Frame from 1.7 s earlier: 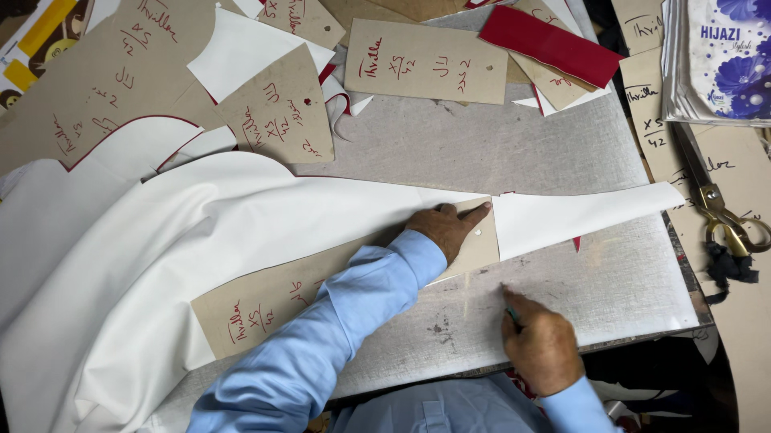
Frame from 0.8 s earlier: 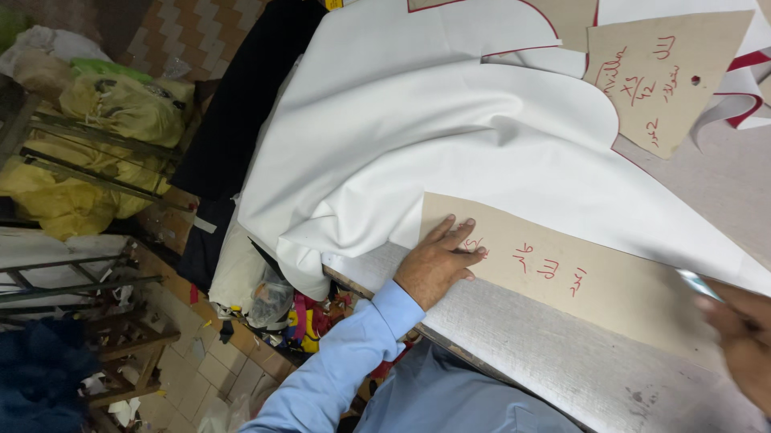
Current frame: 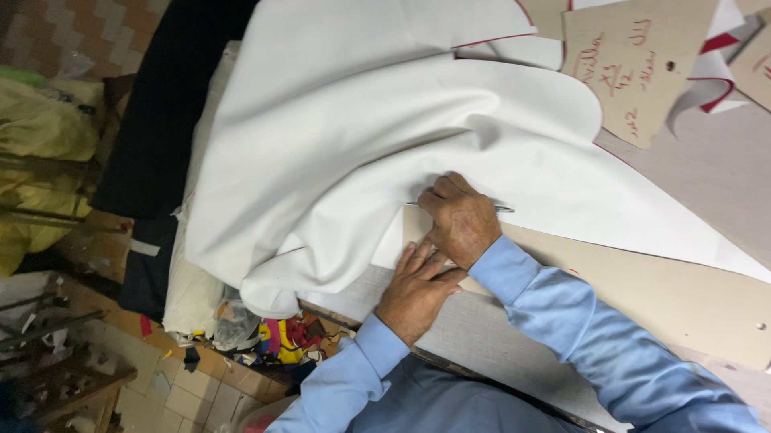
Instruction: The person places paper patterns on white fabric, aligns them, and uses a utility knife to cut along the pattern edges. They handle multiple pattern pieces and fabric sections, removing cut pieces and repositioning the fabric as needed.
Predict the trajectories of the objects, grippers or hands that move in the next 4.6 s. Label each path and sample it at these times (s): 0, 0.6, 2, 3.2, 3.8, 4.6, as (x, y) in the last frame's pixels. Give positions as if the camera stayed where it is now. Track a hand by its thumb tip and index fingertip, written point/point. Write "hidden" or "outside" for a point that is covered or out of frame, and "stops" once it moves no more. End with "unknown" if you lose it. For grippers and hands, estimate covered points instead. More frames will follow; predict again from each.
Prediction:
teal utility knife: (472, 207) (623, 264) (436, 255) (494, 325) (493, 319) (474, 306)
left hand: (461, 291)/(470, 270) (459, 298)/(472, 274) (480, 239)/(523, 246) (436, 284)/(516, 247) (435, 285)/(520, 247) (434, 267)/(524, 253)
right hand: (442, 219)/(435, 207) (594, 261)/(576, 248) (429, 257)/(437, 231) (478, 305)/(482, 279) (478, 307)/(482, 282) (446, 310)/(428, 284)

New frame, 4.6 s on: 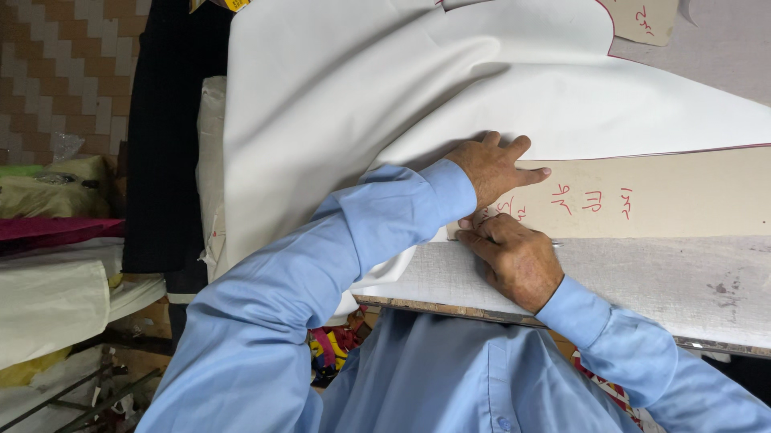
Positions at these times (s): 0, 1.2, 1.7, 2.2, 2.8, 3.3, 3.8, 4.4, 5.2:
teal utility knife: (512, 242) (601, 254) (510, 248) (511, 247) (510, 251) (535, 254) (624, 244) (720, 240) outside
left hand: (462, 219)/(546, 179) (482, 197)/(540, 184) (480, 195)/(539, 180) (475, 203)/(539, 182) (482, 201)/(538, 183) (489, 193)/(539, 181) (483, 190)/(538, 178) (475, 191)/(531, 177) (467, 204)/(532, 178)
right hand: (486, 255)/(462, 233) (575, 258)/(553, 241) (489, 254)/(469, 240) (488, 255)/(468, 238) (489, 255)/(468, 240) (506, 255)/(493, 240) (601, 252)/(578, 233) (688, 245)/(664, 228) outside

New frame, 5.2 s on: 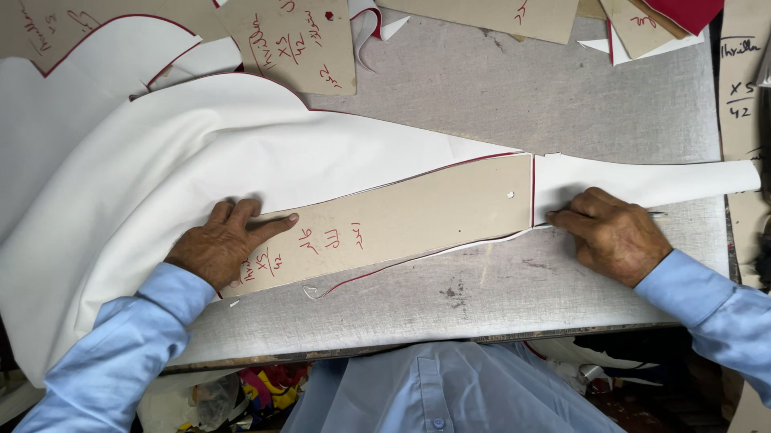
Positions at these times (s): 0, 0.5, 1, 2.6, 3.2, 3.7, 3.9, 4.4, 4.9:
teal utility knife: (602, 219) (565, 168) hidden (489, 141) (488, 147) (561, 187) (585, 178) (627, 332) (601, 196)
long beige cardboard pattern strip: (379, 224) (440, 307) (447, 299) (405, 290) (36, 1) outside outside stops
long white fabric band with red edge: hidden (385, 220) (422, 207) outside stops
tapered white fabric offcut: (651, 184) (651, 184) (651, 184) (651, 184) (651, 184) (650, 148) (661, 138) (522, 272) (446, 183)
left hand: (225, 264)/(295, 222) (332, 341)/(326, 283) (276, 290)/(206, 212) (356, 319)/(340, 249) outside (52, 108)/(6, 51) (250, 227)/(250, 168) (479, 358)/(483, 285) (427, 231)/(383, 178)
right hand: (583, 230)/(554, 217) (536, 197)/(561, 157) (478, 208)/(512, 185) (475, 116)/(493, 121) (479, 131)/(491, 124) (548, 190)/(581, 163) (582, 177)/(596, 162) (571, 286)/(565, 311) (553, 197)/(582, 169)

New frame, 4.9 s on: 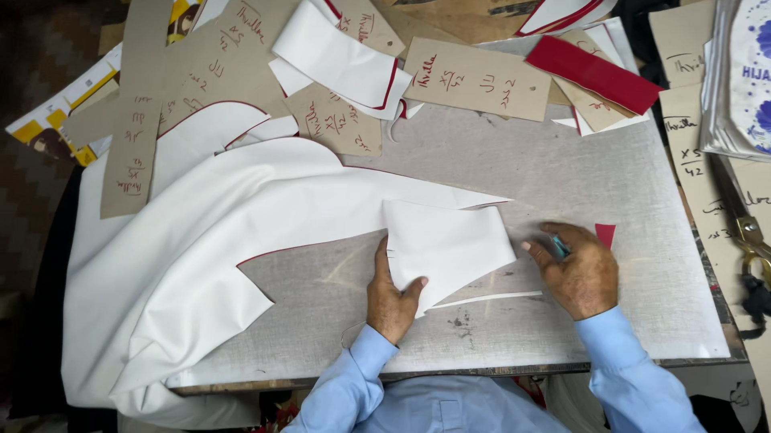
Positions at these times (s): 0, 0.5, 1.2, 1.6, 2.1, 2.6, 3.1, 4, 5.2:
teal utility knife: (560, 247) (498, 248) (637, 97) (598, 158) (565, 186) (474, 304) (470, 306) (459, 266) (461, 265)
tapered white fabric offcut: (443, 247) (425, 264) (425, 260) (422, 259) (392, 271) (366, 254) (363, 244) stops
red and white rectangular fabric piece: (592, 73) (592, 73) (588, 75) (550, 167) (552, 128) (552, 137) stops
small brown rectangular template: hidden hidden hidden (549, 124) (526, 137) (418, 283) (413, 289) (419, 293) (430, 285)
left hand: (428, 277)/(393, 234) (385, 287)/(371, 253) (375, 293)/(361, 271) (372, 292)/(360, 273) (363, 306)/(341, 278) (370, 325)/(349, 291) (365, 324)/(356, 308) (379, 325)/(377, 305) (404, 283)/(433, 272)
right hand: (524, 248)/(544, 227) (477, 263)/(490, 243) (616, 111)/(654, 91) (562, 175)/(578, 142) (528, 200)/(532, 171) (458, 290)/(452, 271) (469, 297)/(457, 284) (451, 281)/(443, 264) (464, 272)/(464, 259)

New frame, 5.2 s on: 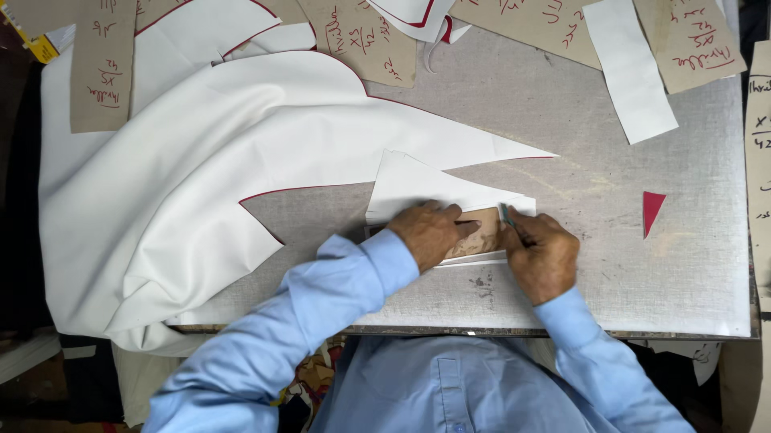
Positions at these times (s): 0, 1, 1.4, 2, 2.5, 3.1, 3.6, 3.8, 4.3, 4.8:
teal utility knife: (510, 220) (390, 275) (440, 279) (589, 241) (563, 222) (595, 233) (584, 248) (527, 157) (601, 210) (621, 120)
large white fabric sheet with red backing: (193, 156) (193, 156) (193, 156) (193, 156) (193, 156) (193, 156) (193, 156) (193, 156) (210, 173) (225, 194)
tapered white fabric offcut: (428, 189) (428, 189) (428, 189) (428, 189) (428, 189) (428, 189) (465, 175) (450, 179) (568, 312) (568, 312)
small brown rectangular template: (464, 233) (464, 233) (464, 233) (457, 243) (490, 209) (629, 41) stops
small red and white fabric rectangle: hidden hidden hidden hidden (508, 241) (703, 49) stops
small white fabric scrap: hidden (522, 228) (522, 228) (522, 228) (563, 217) (594, 214) (585, 279) (537, 311) hidden hidden
left hand: (443, 234)/(476, 225) (443, 225)/(462, 218) (460, 222)/(449, 216) (434, 240)/(449, 217) (528, 217)/(532, 184) (585, 66)/(576, 14) (422, 214)/(402, 178) (417, 209)/(406, 179) (265, 276)/(234, 238) (290, 303)/(303, 295)
right hand: (512, 228)/(515, 213) (384, 276)/(382, 262) (421, 278)/(401, 270) (579, 247)/(576, 233) (573, 224)/(581, 208) (608, 226)/(622, 210) (584, 272)/(561, 242) (496, 201)/(499, 167) (573, 235)/(575, 224) (396, 222)/(380, 225)

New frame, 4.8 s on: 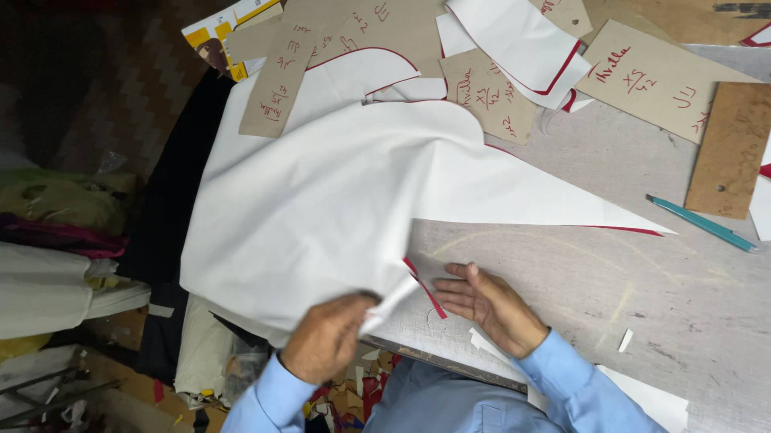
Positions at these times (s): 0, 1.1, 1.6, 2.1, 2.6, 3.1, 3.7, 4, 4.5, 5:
teal utility knife: (701, 224) (701, 224) (701, 224) (701, 224) (701, 224) (701, 224) (701, 224) (701, 224) (701, 224) (720, 221)
large white fabric sheet with red backing: (325, 204) (433, 279) (442, 282) outside (479, 292) (465, 296) (487, 308) (493, 311) (483, 314) (498, 304)
left hand: (360, 313)/(372, 310) (370, 195)/(356, 182) (384, 187)/(366, 178) (575, 400)/(573, 378) (371, 223)/(359, 207) (365, 230)/(359, 217) (368, 255)/(365, 221) (369, 257)/(365, 223) (360, 257)/(353, 225) (450, 283)/(456, 262)
right hand: (474, 266)/(452, 266) (626, 296)/(607, 289) (646, 299)/(642, 286) outside (667, 233)/(713, 197) outside/(594, 431) outside (632, 408)/(678, 411) (646, 336)/(676, 322) (756, 216)/outside

